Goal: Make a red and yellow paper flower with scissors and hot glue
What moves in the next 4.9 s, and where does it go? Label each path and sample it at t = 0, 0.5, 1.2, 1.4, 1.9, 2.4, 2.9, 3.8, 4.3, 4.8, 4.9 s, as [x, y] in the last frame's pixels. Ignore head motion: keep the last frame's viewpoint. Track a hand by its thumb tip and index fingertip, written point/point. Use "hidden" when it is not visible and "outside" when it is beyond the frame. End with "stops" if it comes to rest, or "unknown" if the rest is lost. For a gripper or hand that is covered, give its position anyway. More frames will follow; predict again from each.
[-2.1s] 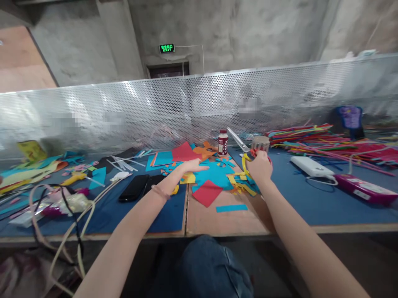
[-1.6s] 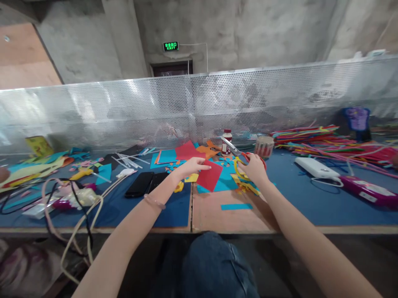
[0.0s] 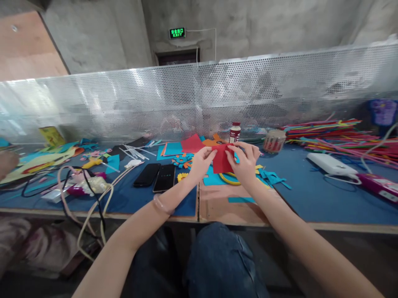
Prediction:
small red paper square: [221, 160] [220, 164] [218, 169] stops
right hand: [230, 153]/[228, 147] [225, 157]/[222, 153] [225, 159]/[223, 158] stops

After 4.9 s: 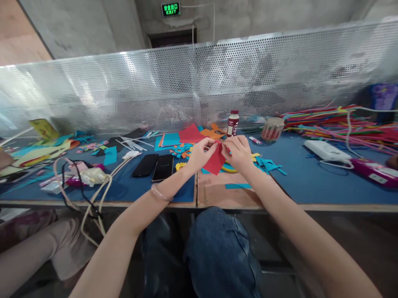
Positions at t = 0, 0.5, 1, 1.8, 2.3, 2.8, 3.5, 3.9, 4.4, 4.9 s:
small red paper square: [215, 160] [216, 161] [218, 153] [216, 156] [217, 156] [215, 148] [215, 151] [214, 152] [215, 149] [215, 149]
left hand: [217, 145]/[218, 145] [218, 145]/[218, 146] [217, 144]/[216, 142] [219, 146]/[221, 143] [219, 147]/[220, 144] [212, 138]/[212, 136] [212, 145]/[213, 145] [215, 148]/[214, 143] [214, 147]/[212, 147] [213, 147]/[213, 147]
right hand: [224, 147]/[222, 146] [224, 147]/[221, 147] [226, 146]/[225, 139] [225, 146]/[222, 144] [225, 146]/[223, 145] [218, 148]/[213, 144] [223, 154]/[213, 144] [217, 152]/[216, 152] [220, 148]/[220, 149] [219, 149]/[220, 150]

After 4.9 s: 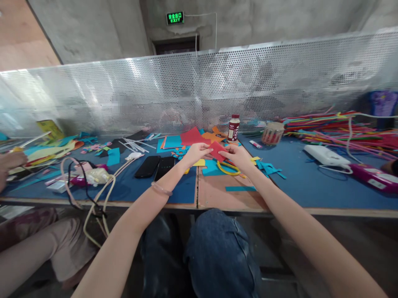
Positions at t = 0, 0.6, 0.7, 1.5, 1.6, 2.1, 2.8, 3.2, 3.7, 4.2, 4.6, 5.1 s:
small red paper square: [216, 151] [217, 151] [216, 151] [221, 163] [221, 163] [217, 165] [211, 164] [209, 160] [193, 139] [193, 147] [190, 141] [194, 139]
left hand: [214, 150]/[214, 150] [214, 150]/[211, 150] [213, 150]/[211, 149] [220, 159]/[218, 159] [219, 160]/[218, 159] [216, 158]/[215, 158] [214, 152]/[212, 154] [210, 148]/[209, 149] [190, 131]/[191, 132] [196, 138]/[196, 139] [191, 132]/[192, 131] [194, 142]/[191, 145]

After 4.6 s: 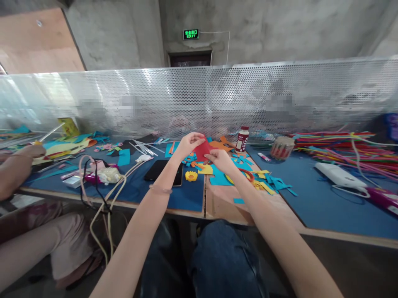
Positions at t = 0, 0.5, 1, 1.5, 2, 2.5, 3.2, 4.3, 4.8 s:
scissors with yellow and red handles: [233, 174] [233, 174] [233, 174] [233, 174] [233, 174] [228, 171] [221, 145] [230, 147] [229, 149]
small red paper square: [203, 150] [206, 148] [207, 150] [213, 151] [212, 152] [200, 149] [201, 144] [201, 144] [211, 145]
left hand: [204, 141]/[204, 140] [206, 151]/[202, 153] [210, 152]/[208, 151] [210, 154]/[207, 145] [211, 157]/[213, 149] [204, 150]/[204, 147] [225, 160]/[220, 168] [220, 166]/[215, 168] [209, 148]/[209, 138]
right hand: [205, 155]/[207, 160] [208, 152]/[213, 144] [204, 157]/[213, 142] [219, 150]/[216, 150] [225, 148]/[226, 143] [229, 173]/[232, 170] [225, 155]/[231, 147] [223, 160]/[237, 152] unknown

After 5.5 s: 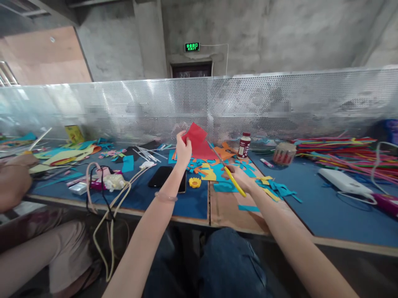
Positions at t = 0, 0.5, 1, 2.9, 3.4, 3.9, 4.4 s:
small red paper square: [196, 137] [213, 142] stops
left hand: [189, 138]/[186, 131] [207, 142]/[200, 136] [207, 142]/[203, 142] stops

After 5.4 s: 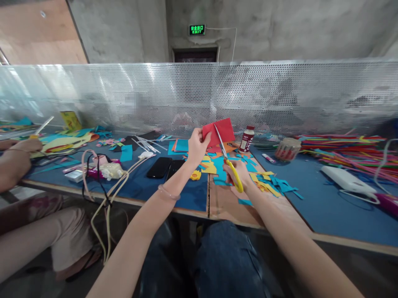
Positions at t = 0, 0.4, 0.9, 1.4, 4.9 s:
scissors with yellow and red handles: [226, 156] [226, 156] [226, 156] [226, 156] [248, 152]
small red paper square: [218, 133] [218, 132] [217, 133] [215, 134] [227, 122]
left hand: [210, 133]/[207, 134] [211, 133]/[207, 133] [211, 133]/[207, 134] [211, 133]/[207, 134] [222, 119]/[220, 122]
right hand: [224, 167]/[227, 173] [225, 166]/[229, 171] [224, 166]/[228, 171] [224, 165]/[228, 171] [236, 155]/[235, 153]

